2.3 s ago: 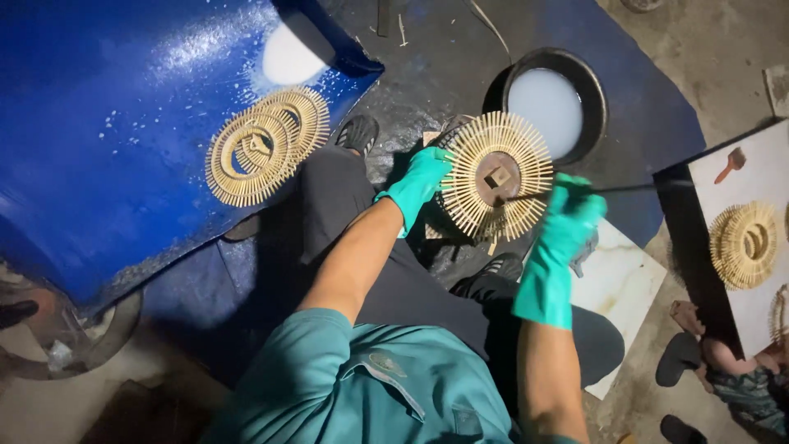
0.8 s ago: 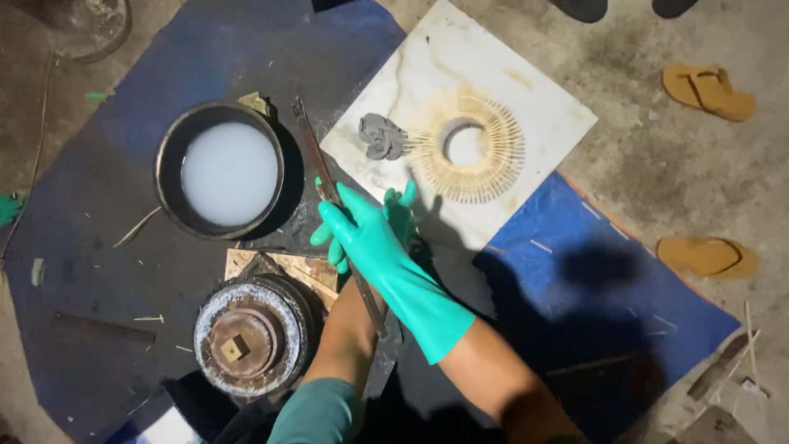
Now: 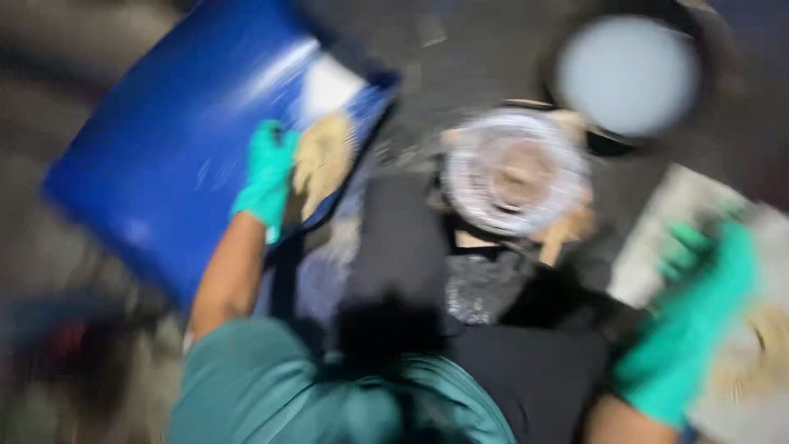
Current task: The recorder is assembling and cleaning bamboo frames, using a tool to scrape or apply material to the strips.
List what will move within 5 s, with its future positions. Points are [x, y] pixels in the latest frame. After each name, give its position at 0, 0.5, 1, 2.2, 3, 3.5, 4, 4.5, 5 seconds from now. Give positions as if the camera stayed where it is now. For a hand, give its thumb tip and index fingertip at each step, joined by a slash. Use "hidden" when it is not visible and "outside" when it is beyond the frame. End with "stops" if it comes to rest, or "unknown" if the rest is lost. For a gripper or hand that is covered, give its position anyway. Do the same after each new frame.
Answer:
round spoked bamboo frame: [318, 166] [309, 196] [190, 211] [623, 118] [631, 108] [666, 116] [625, 107] [625, 106] [636, 132]
long flat dark metal bar: hidden hidden hidden [716, 260] [643, 323] [638, 312] [660, 335] [669, 336] [640, 318]
left hand: [293, 137]/[282, 128] [334, 209]/[311, 192] [185, 211]/[181, 197] [549, 149]/[554, 130] [548, 143]/[550, 121] [570, 165]/[577, 125] [541, 142]/[539, 116] [543, 138]/[537, 107] [554, 154]/[555, 122]

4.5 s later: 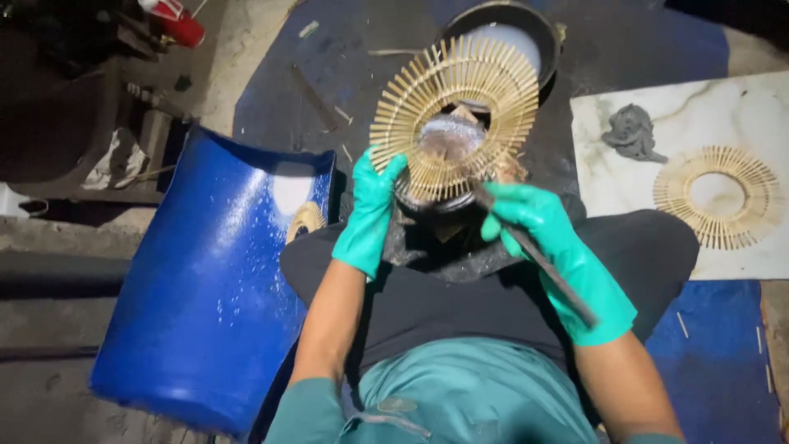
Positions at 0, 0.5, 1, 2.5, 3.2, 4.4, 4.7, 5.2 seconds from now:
round spoked bamboo frame: [454, 118] [467, 129] [450, 111] [464, 124] [448, 128] [454, 121] [456, 124] [467, 124]
long flat dark metal bar: [523, 239] [509, 241] [511, 246] [507, 230] [501, 247] [515, 256] [500, 244] [508, 241]
left hand: [402, 158]/[390, 142] [411, 163]/[402, 145] [401, 161]/[392, 147] [412, 166]/[403, 148] [399, 167]/[390, 154] [408, 168]/[398, 154] [407, 169]/[396, 156] [416, 170]/[407, 151]
right hand: [496, 207]/[479, 191] [492, 216]/[475, 200] [493, 202]/[477, 188] [493, 208]/[477, 193] [485, 212]/[471, 201] [496, 214]/[484, 208] [492, 211]/[477, 197] [494, 213]/[479, 198]

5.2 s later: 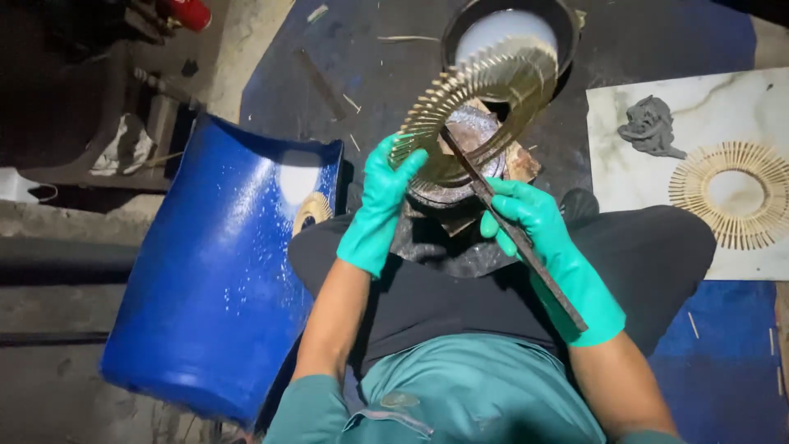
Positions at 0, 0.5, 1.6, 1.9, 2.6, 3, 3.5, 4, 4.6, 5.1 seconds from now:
round spoked bamboo frame: [473, 107] [461, 111] [462, 110] [461, 110] [459, 103] [457, 110] [451, 106] [460, 104] [448, 102] [460, 102]
long flat dark metal bar: [513, 229] [513, 234] [517, 245] [505, 231] [515, 239] [505, 244] [515, 246] [517, 242] [516, 216] [516, 230]
left hand: [420, 156]/[411, 136] [410, 154]/[399, 139] [410, 153]/[402, 138] [411, 153]/[403, 138] [408, 154]/[396, 140] stops

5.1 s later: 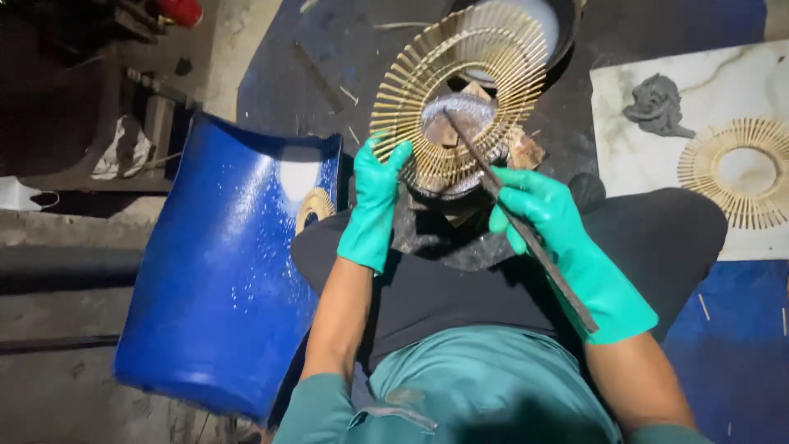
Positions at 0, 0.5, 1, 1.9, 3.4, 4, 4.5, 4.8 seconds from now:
round spoked bamboo frame: [459, 92] [449, 93] [457, 92] [471, 102] [460, 79] [457, 68] stops
long flat dark metal bar: [520, 222] [518, 225] [529, 220] [517, 221] [528, 219] [518, 205] [518, 211] [508, 214]
left hand: [407, 152]/[395, 137] [405, 151]/[394, 137] [405, 149]/[393, 135] [413, 149]/[406, 128] [405, 133]/[394, 116] [405, 132]/[393, 114] stops
right hand: [503, 201]/[487, 185] [508, 188]/[496, 170] [509, 193]/[495, 176] [506, 186]/[488, 169] [507, 184]/[489, 170] [504, 183]/[487, 164] [503, 190]/[483, 173] [498, 182]/[478, 165]

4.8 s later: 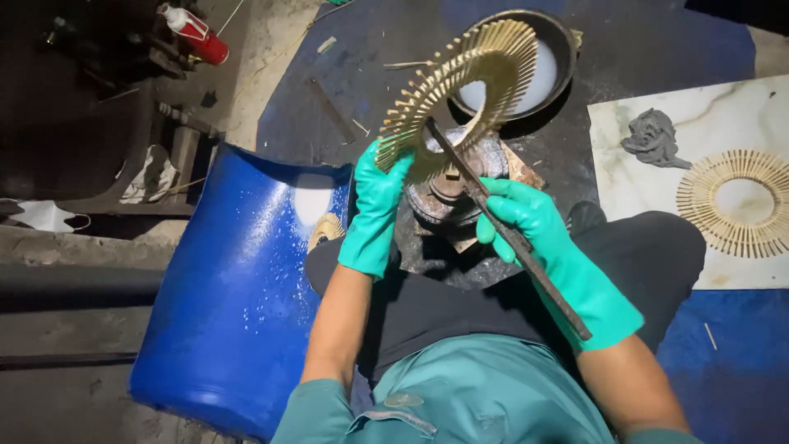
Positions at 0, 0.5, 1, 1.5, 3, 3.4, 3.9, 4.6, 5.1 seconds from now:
long flat dark metal bar: [507, 229] [519, 242] [511, 227] [522, 250] [514, 230] [518, 244] [507, 240] [510, 237] [517, 252]
right hand: [497, 198]/[479, 184] [501, 200]/[484, 188] [500, 196]/[483, 181] [499, 201]/[482, 193] [503, 198]/[484, 185] [500, 204]/[484, 191] [497, 204]/[481, 187] [500, 199]/[485, 181] [499, 208]/[488, 208]

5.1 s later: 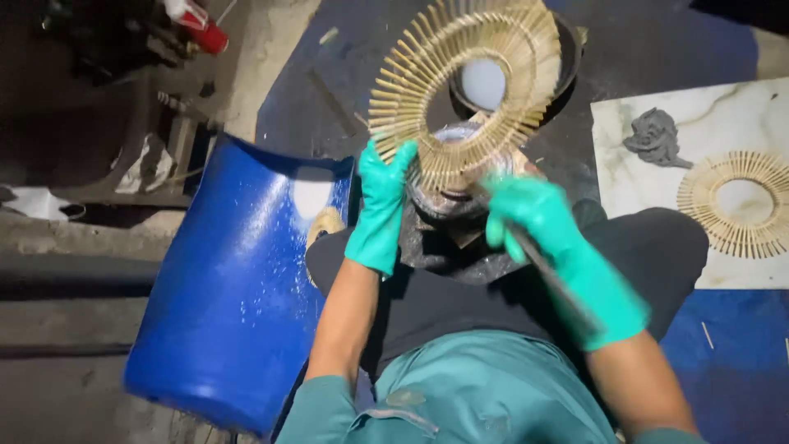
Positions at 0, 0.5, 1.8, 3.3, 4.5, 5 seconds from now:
round spoked bamboo frame: [465, 89] [464, 91] [437, 96] [460, 181] [453, 189] [453, 191]
long flat dark metal bar: [524, 243] [526, 231] [594, 216] [544, 170] [521, 235] [544, 254]
left hand: [411, 144]/[401, 127] [414, 153]/[404, 137] [396, 155]/[388, 140] [414, 207]/[406, 196] [472, 214]/[451, 177] [473, 213]/[450, 179]
right hand: [507, 197]/[495, 197] [509, 192]/[492, 175] [564, 165]/[546, 149] [522, 169]/[526, 173] [516, 214]/[515, 204] [538, 230]/[535, 219]

